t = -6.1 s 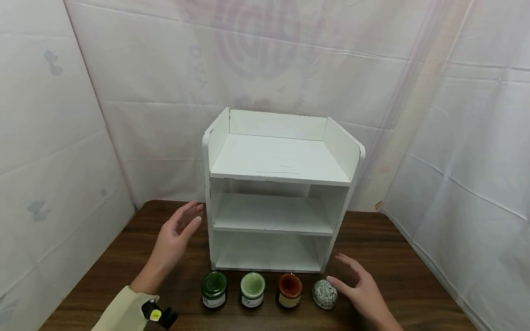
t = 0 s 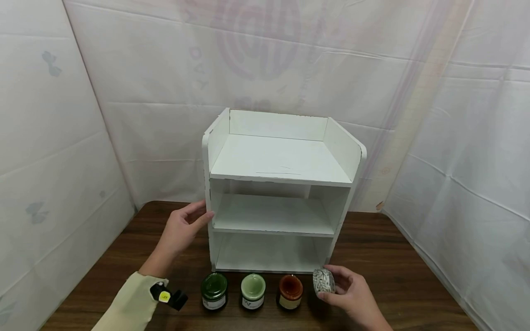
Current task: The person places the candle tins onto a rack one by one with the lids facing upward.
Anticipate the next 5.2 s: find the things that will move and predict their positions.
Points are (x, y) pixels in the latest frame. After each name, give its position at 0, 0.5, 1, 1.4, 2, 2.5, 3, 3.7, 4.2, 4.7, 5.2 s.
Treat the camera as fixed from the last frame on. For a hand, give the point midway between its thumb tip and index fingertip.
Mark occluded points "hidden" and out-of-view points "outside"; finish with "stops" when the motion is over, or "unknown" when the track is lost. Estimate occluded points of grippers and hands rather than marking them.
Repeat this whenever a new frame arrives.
round patterned candle tin: (324, 282) (323, 282) (323, 278) (319, 276) (319, 275) (318, 275) (318, 271) (316, 270) (316, 269) (312, 269) (310, 267)
right hand: (314, 282) (313, 281) (313, 277) (310, 276) (309, 274) (309, 275) (309, 271) (308, 269) (309, 271) (305, 269) (304, 268)

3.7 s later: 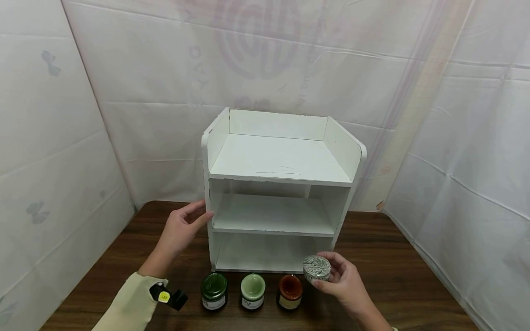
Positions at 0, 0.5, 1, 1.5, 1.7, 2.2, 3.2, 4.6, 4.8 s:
round patterned candle tin: (316, 269) (316, 269) (312, 269) (310, 267) (310, 266) (309, 263) (307, 257) (302, 242) (302, 240)
right hand: (308, 269) (309, 270) (304, 268) (304, 268) (303, 266) (302, 263) (300, 257) (296, 242) (295, 239)

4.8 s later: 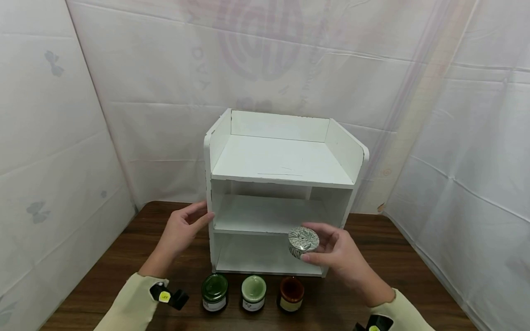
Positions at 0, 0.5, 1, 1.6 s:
round patterned candle tin: (303, 242) (300, 236) (298, 230) (294, 221)
right hand: (296, 241) (291, 236) (289, 229) (284, 220)

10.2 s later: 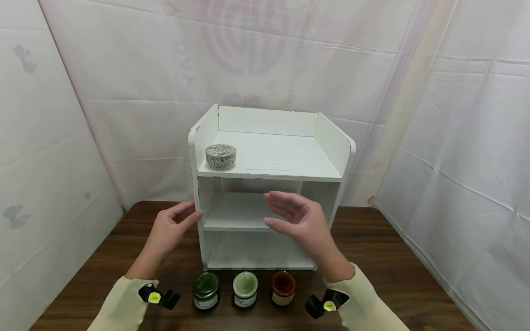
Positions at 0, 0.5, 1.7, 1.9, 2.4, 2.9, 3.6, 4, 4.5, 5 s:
right hand: (261, 210) (267, 235) (278, 263) (277, 265) (277, 273) (276, 279) (274, 286) stops

